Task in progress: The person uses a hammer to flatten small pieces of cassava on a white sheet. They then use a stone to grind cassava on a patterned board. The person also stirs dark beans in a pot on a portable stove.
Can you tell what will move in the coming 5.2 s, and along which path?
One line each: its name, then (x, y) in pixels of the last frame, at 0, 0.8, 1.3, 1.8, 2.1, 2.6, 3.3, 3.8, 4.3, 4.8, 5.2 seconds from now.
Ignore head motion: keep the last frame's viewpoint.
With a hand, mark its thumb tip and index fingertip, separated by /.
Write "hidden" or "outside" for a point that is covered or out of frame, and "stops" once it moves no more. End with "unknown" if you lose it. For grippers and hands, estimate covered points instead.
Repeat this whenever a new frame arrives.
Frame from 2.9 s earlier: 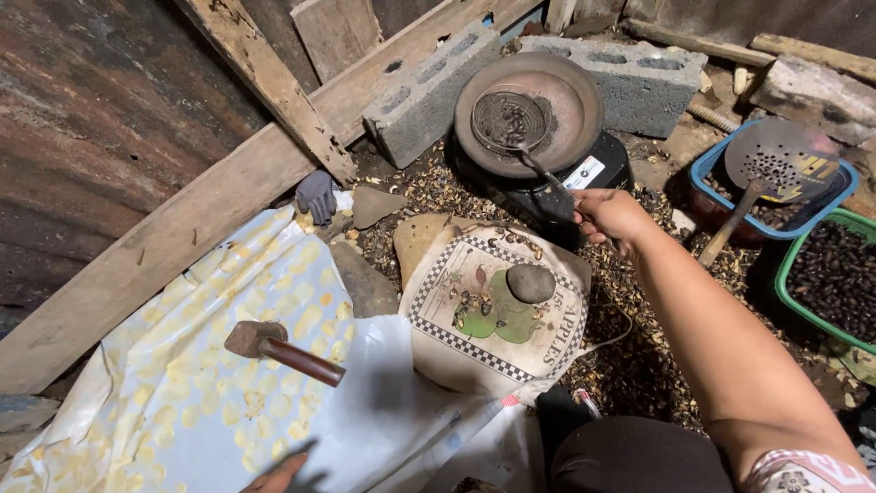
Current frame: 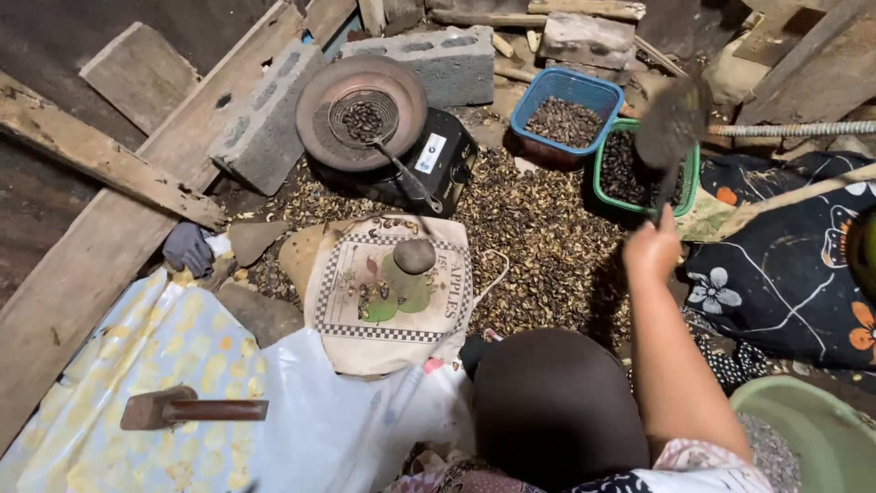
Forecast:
wire strainer ladle: (372, 137) (372, 137) (372, 137) (382, 128) (370, 107) (345, 89) (350, 77) (354, 92) (365, 120) (357, 127) (367, 126)
perforated metal skimmer with wooden handle: (672, 137) (668, 171) (657, 168) (646, 146) (540, 78) (403, 68) (400, 65) (424, 69) (544, 97) (559, 108) (559, 108)
scoop of dark beans: hidden hidden (674, 151) (637, 111) (533, 25) (393, 57) (393, 57) (393, 57) hidden hidden hidden
right hand: (650, 224)/(666, 206) (666, 243)/(668, 233) (663, 250)/(658, 234) (689, 252)/(677, 230) (601, 176)/(583, 158) (453, 139)/(445, 119) (458, 149)/(446, 127) (467, 146)/(461, 122) (510, 169)/(508, 166) (560, 194)/(562, 190) (565, 192)/(562, 197)

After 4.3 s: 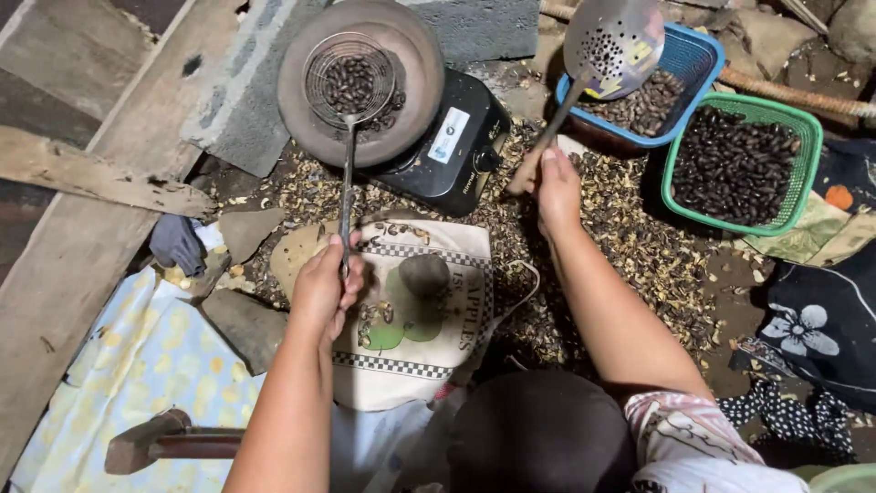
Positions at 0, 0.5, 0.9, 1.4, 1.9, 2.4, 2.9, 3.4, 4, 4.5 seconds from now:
wire strainer ladle: (350, 112) (341, 122) (354, 121) (365, 106) (365, 106) (365, 106) (348, 130) (372, 105) (353, 130) (329, 156)
perforated metal skimmer with wooden handle: (602, 58) (619, 69) stops
left hand: (333, 236)/(357, 235) (314, 279)/(329, 276) (320, 308)/(329, 294) (373, 343)/(371, 326) (386, 312)/(365, 282) (387, 329)/(374, 305) (442, 330)/(446, 320) (397, 308)/(386, 294) (420, 314)/(424, 313) (431, 322)/(423, 310)
right hand: (550, 154)/(549, 147) (618, 172)/(622, 167) (626, 168)/(621, 173) (640, 174)/(646, 175) (512, 231)/(513, 235) (470, 298)/(457, 285) (360, 227)/(386, 200) (477, 161)/(471, 145) (455, 121)/(467, 111) (366, 96)/(379, 72)

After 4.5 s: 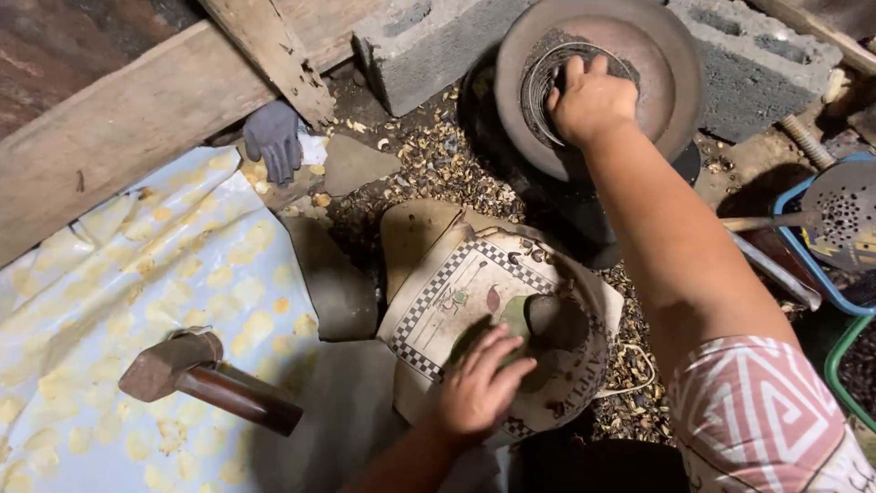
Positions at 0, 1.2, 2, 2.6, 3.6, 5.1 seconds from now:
round grey stone: (556, 319) (565, 299) (524, 309) (506, 306) (489, 301) (476, 293)
left hand: (528, 366)/(526, 350) (497, 311)/(502, 298) (474, 311)/(473, 300) (468, 314)/(465, 299) (452, 315)/(448, 305) (436, 327)/(436, 314)
right hand: (557, 90)/(582, 73) (570, 297)/(568, 266) (523, 321)/(529, 285) (505, 320)/(506, 283) (491, 318)/(493, 283) (478, 310)/(481, 276)

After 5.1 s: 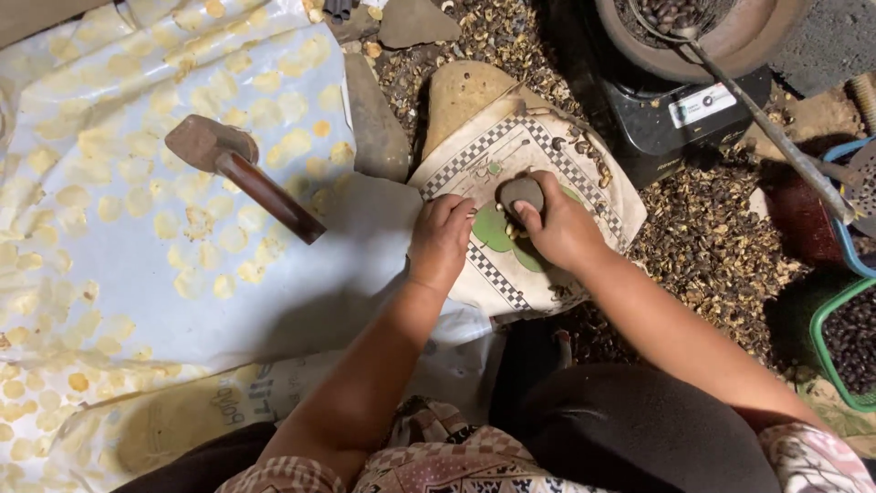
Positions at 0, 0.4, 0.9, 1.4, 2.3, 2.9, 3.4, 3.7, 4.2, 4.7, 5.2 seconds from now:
round grey stone: (520, 194) (508, 204) (507, 196) (501, 195) (530, 189) (562, 174) stops
handful of pale kernels: hidden hidden hidden hidden (515, 236) (515, 236) (515, 236) (515, 236) (524, 244) (518, 234) (493, 235)
left hand: (472, 221)/(476, 208) (488, 224)/(482, 205) (463, 222)/(476, 203) (472, 217)/(468, 185) (485, 246)/(473, 211) (501, 233)/(504, 222) (488, 207)/(486, 204) (473, 196)/(485, 200) (522, 251)/(529, 242) (522, 238)/(525, 229) (509, 232)/(507, 230)
right hand: (519, 212)/(528, 181) (513, 228)/(517, 189) (507, 207)/(517, 181) (505, 218)/(509, 180) (531, 206)/(531, 169) (559, 230)/(561, 222) (557, 244)/(561, 239) (561, 229)/(558, 234) (589, 217)/(587, 215) (555, 201)/(562, 199) (535, 261)/(540, 251)

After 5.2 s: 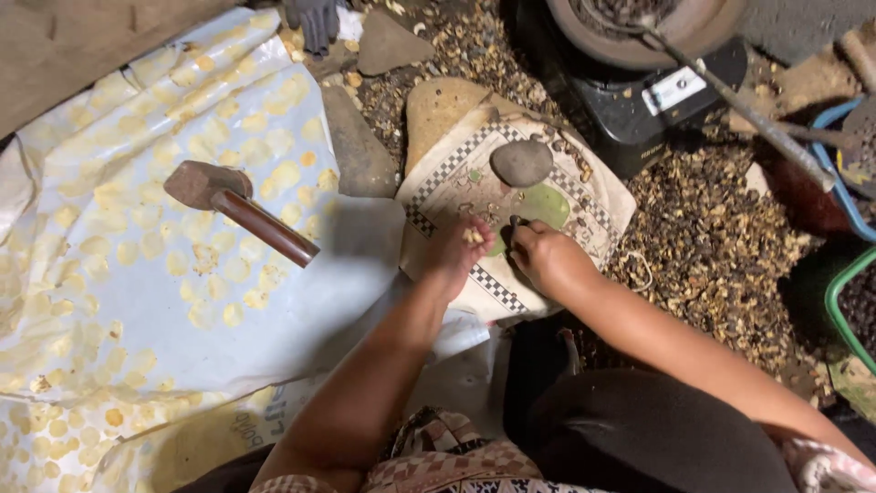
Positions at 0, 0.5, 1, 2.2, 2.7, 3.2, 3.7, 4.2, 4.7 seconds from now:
iron hammer with brown handle: (226, 199) (226, 199) (266, 224) (87, 344) (129, 338) (1, 381) (86, 356) outside (57, 379)
handful of pale kernels: (474, 237) (340, 208) (175, 379) hidden hidden hidden hidden hidden hidden
left hand: (488, 232)/(486, 230) (329, 195)/(348, 174) (140, 366)/(148, 345) (218, 337)/(190, 328) (220, 335)/(211, 336) (222, 311)/(207, 312) (209, 361)/(197, 360) (219, 322)/(214, 319) (197, 370)/(176, 368)
right hand: (516, 258)/(520, 247) (469, 162)/(458, 148) (298, 216)/(322, 192) (178, 311)/(203, 283) (211, 312)/(234, 286) (124, 333)/(166, 332) (175, 327)/(202, 296) (80, 368)/(113, 382) (143, 343)/(172, 312)

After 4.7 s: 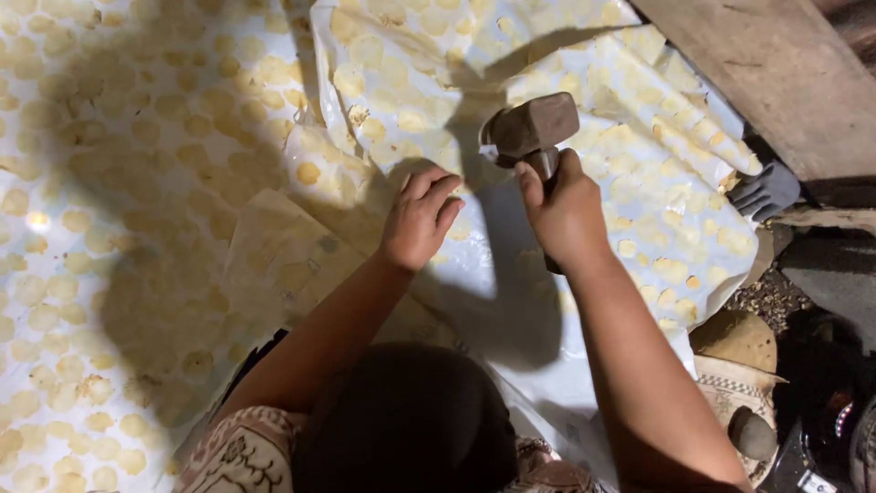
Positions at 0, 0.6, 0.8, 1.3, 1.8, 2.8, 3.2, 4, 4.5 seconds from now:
iron hammer with brown handle: (534, 134) (572, 281) (694, 261) (551, 225) (571, 224) (526, 219) (608, 231) (490, 221) (544, 346)
white plastic sheet with flattened chips: (527, 178) (527, 178) (527, 178) (527, 178) (527, 178) (527, 178) (527, 178) (527, 178) (585, 220)
left hand: (463, 204)/(460, 181) (484, 206)/(495, 198) (520, 216)/(516, 199) (457, 209)/(461, 192) (475, 211)/(486, 204) (447, 200)/(455, 186) (478, 215)/(485, 184) (495, 143)/(505, 116) (552, 112)/(540, 110)
right hand: (521, 166)/(547, 177) (555, 310)/(577, 312) (651, 297)/(643, 312) (541, 254)/(563, 262) (557, 256)/(568, 268) (513, 247)/(538, 251) (550, 266)/(570, 265) (486, 260)/(509, 262) (539, 379)/(551, 374)

